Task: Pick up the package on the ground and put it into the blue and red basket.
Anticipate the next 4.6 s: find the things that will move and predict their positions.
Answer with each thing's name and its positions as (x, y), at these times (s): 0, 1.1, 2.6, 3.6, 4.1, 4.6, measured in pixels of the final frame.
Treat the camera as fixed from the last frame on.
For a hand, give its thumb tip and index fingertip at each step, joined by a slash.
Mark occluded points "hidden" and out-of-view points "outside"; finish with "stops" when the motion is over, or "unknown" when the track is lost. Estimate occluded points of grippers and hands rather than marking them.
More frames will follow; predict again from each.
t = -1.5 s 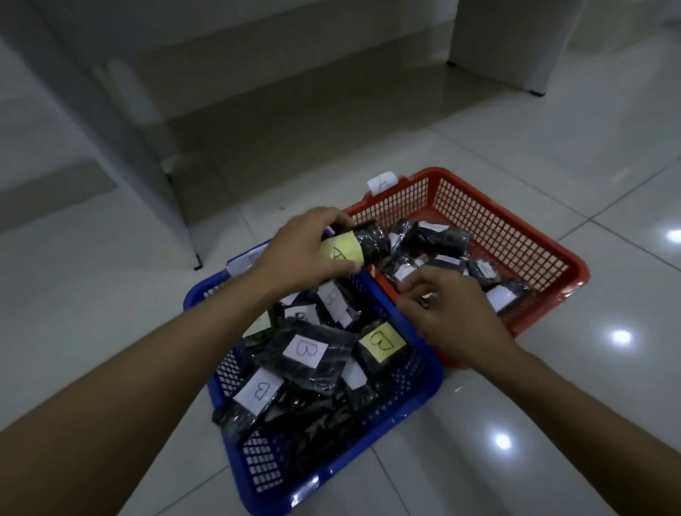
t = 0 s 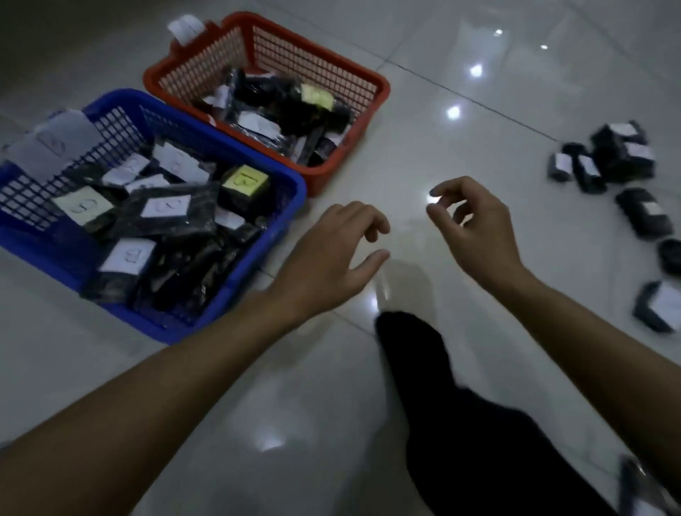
small flat black package with white B label: hidden (545, 469) (517, 414) (143, 190) (124, 171) (123, 163)
long flat black package with red B label: hidden outside outside (242, 189) (207, 237) (216, 233)
left hand: (386, 252)/(384, 234) (552, 473)/(566, 441) (524, 415)/(507, 408) (140, 193)/(120, 172) (102, 174)/(88, 150) (325, 173)/(322, 161)
right hand: (429, 204)/(429, 196) (598, 515)/(595, 504) outside/(573, 483) (245, 151)/(249, 148) (201, 201)/(216, 188) (343, 162)/(342, 155)

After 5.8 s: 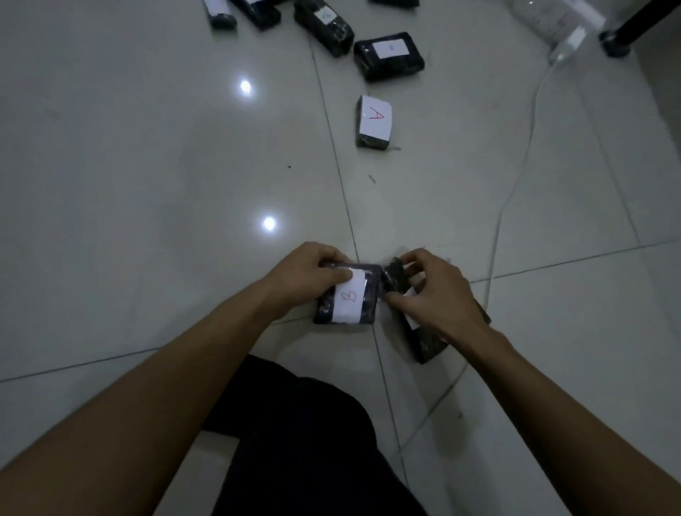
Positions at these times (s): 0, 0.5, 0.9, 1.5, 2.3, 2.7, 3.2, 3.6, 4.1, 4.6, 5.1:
square shiny black package with red B label: (349, 295) (89, 186) outside outside hidden hidden hidden hidden hidden outside outside
long narrow black package with red B label: (413, 311) (175, 171) outside outside hidden hidden hidden hidden hidden outside outside
rectangular black package with blue B label: (460, 310) (460, 310) (460, 310) (460, 310) (460, 310) (460, 310) (430, 244) (369, 163) (223, 111) outside outside
small box package with large red A label: (373, 122) (373, 122) (373, 122) (373, 122) (373, 122) (373, 122) (373, 122) (373, 122) (258, 57) outside outside
left hand: (347, 272)/(353, 271) (76, 167)/(75, 161) outside outside (266, 229)/(257, 193) (443, 323)/(459, 256) (421, 262)/(424, 228) (365, 177)/(360, 146) (221, 136)/(207, 95) outside outside
right hand: (384, 293)/(397, 265) (148, 150)/(164, 113) outside outside (262, 172)/(259, 153) (487, 244)/(478, 227) (463, 202)/(458, 191) (379, 116)/(407, 119) (244, 66)/(262, 39) outside outside

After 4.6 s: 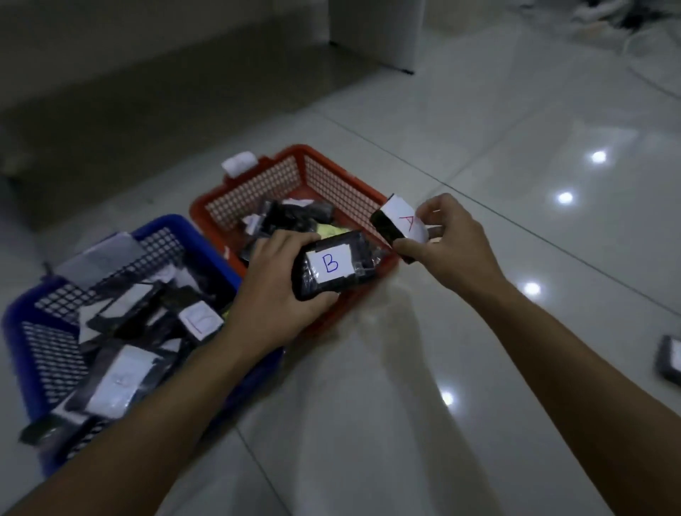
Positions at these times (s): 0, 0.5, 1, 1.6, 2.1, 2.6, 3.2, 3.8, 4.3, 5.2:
rectangular black package with blue B label: (332, 264) (299, 258) (141, 300) (130, 330) stops
small box package with large red A label: (400, 221) (345, 218) (363, 224) stops
tiny package with red A label: outside outside outside outside outside (674, 367) (486, 257) (314, 298) (316, 300) (319, 304)
slim black bar package with blue B label: outside outside outside outside outside outside (540, 248) (350, 220) (114, 239) (146, 270)
left hand: (340, 295)/(321, 238) (307, 284)/(284, 226) (153, 325)/(110, 273) (304, 298)/(285, 237) outside outside (521, 289)/(495, 229) (305, 305)/(307, 249) (183, 411)/(200, 357) (221, 358)/(227, 326)
right hand: (395, 244)/(418, 217) (343, 222)/(356, 219) (193, 278)/(184, 262) (338, 282)/(334, 261) outside outside (536, 287)/(560, 270) (352, 260)/(368, 233) (140, 275)/(146, 245) (206, 254)/(196, 245)

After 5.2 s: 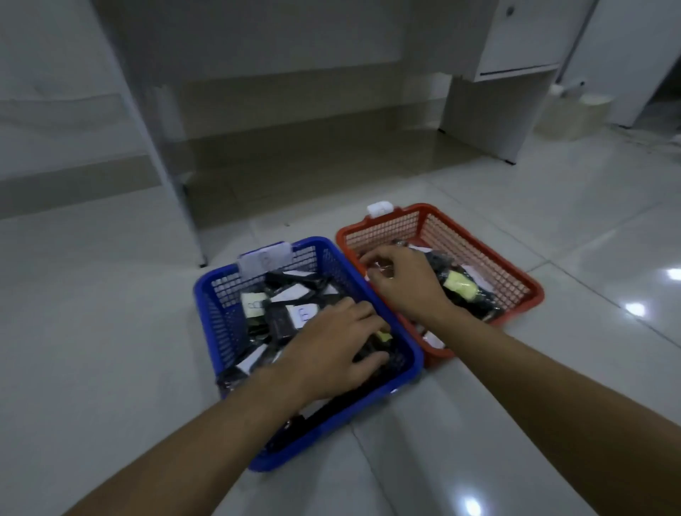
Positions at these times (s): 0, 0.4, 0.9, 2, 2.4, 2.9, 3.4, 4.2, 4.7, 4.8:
small oblong black package with blue A label: outside outside outside outside (551, 329) (422, 297) (405, 266) (375, 296) stops
rectangular black package with blue A label: outside outside outside outside (622, 345) (445, 234) (411, 238) (423, 240) stops
left hand: (392, 352)/(388, 329) (625, 429)/(612, 401) outside outside (555, 340)/(560, 312) (433, 306)/(433, 278) (416, 271)/(414, 248) outside outside outside
right hand: (370, 270)/(361, 261) (637, 347)/(633, 331) outside outside (621, 370)/(666, 328) (444, 252)/(470, 231) (426, 240)/(422, 238) outside outside outside

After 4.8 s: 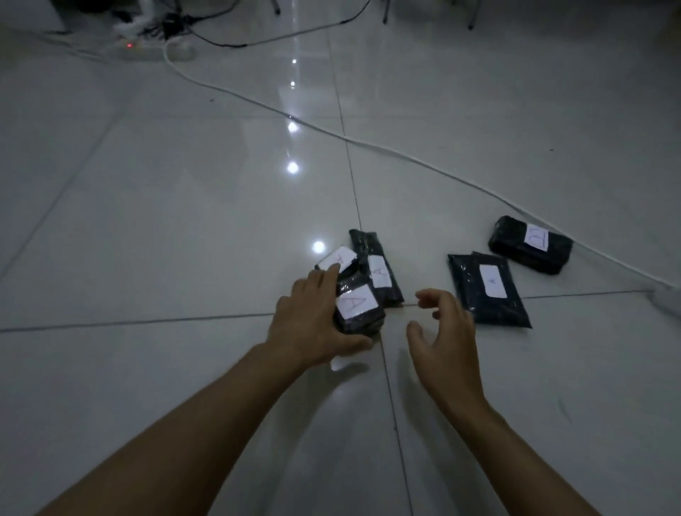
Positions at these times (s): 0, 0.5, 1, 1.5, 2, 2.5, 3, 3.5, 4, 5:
black cube package with red A label: (358, 306) (343, 294) (159, 303) outside outside outside hidden hidden hidden hidden
long flat black package with red A label: (377, 268) (371, 267) (139, 244) outside outside outside stops
small black block package with red A label: (337, 261) (337, 261) (337, 261) (337, 261) (337, 261) (337, 261) (337, 261) (337, 261) (415, 258) outside
flat black pouch with blue A label: (488, 288) (488, 288) (488, 288) (488, 288) (488, 288) (488, 288) (488, 288) (488, 288) (483, 285) outside
left hand: (371, 342)/(338, 264) (357, 315)/(340, 261) (160, 336)/(123, 271) outside outside outside (148, 356)/(126, 309) (366, 284)/(337, 240) (423, 268)/(415, 249) outside
right hand: (410, 322)/(414, 295) (363, 282)/(385, 265) (164, 248)/(169, 233) outside outside outside (195, 306)/(189, 287) (441, 323)/(454, 306) (464, 306)/(521, 283) outside

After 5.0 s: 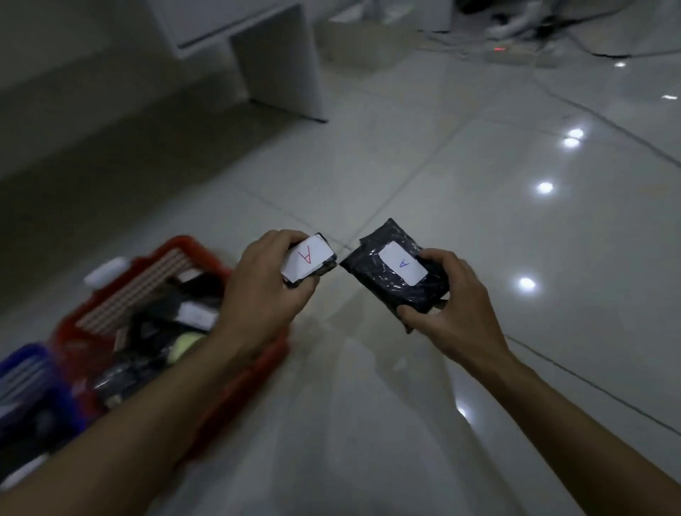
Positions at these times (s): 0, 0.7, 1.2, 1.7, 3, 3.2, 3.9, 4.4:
small black block package with red A label: (308, 260) (34, 377) (200, 283) hidden hidden hidden hidden hidden
flat black pouch with blue A label: (396, 270) (134, 309) stops
thick black package with red B label: hidden hidden hidden hidden outside outside (506, 324) outside
left hand: (312, 276)/(308, 245) (49, 392)/(17, 365) (185, 296)/(196, 258) (288, 286)/(292, 262) outside outside (466, 348)/(479, 278) outside
right hand: (400, 317)/(415, 255) (135, 340)/(142, 309) (255, 299)/(252, 279) (343, 311)/(342, 286) outside outside (496, 359)/(534, 286) (58, 507)/(33, 408)

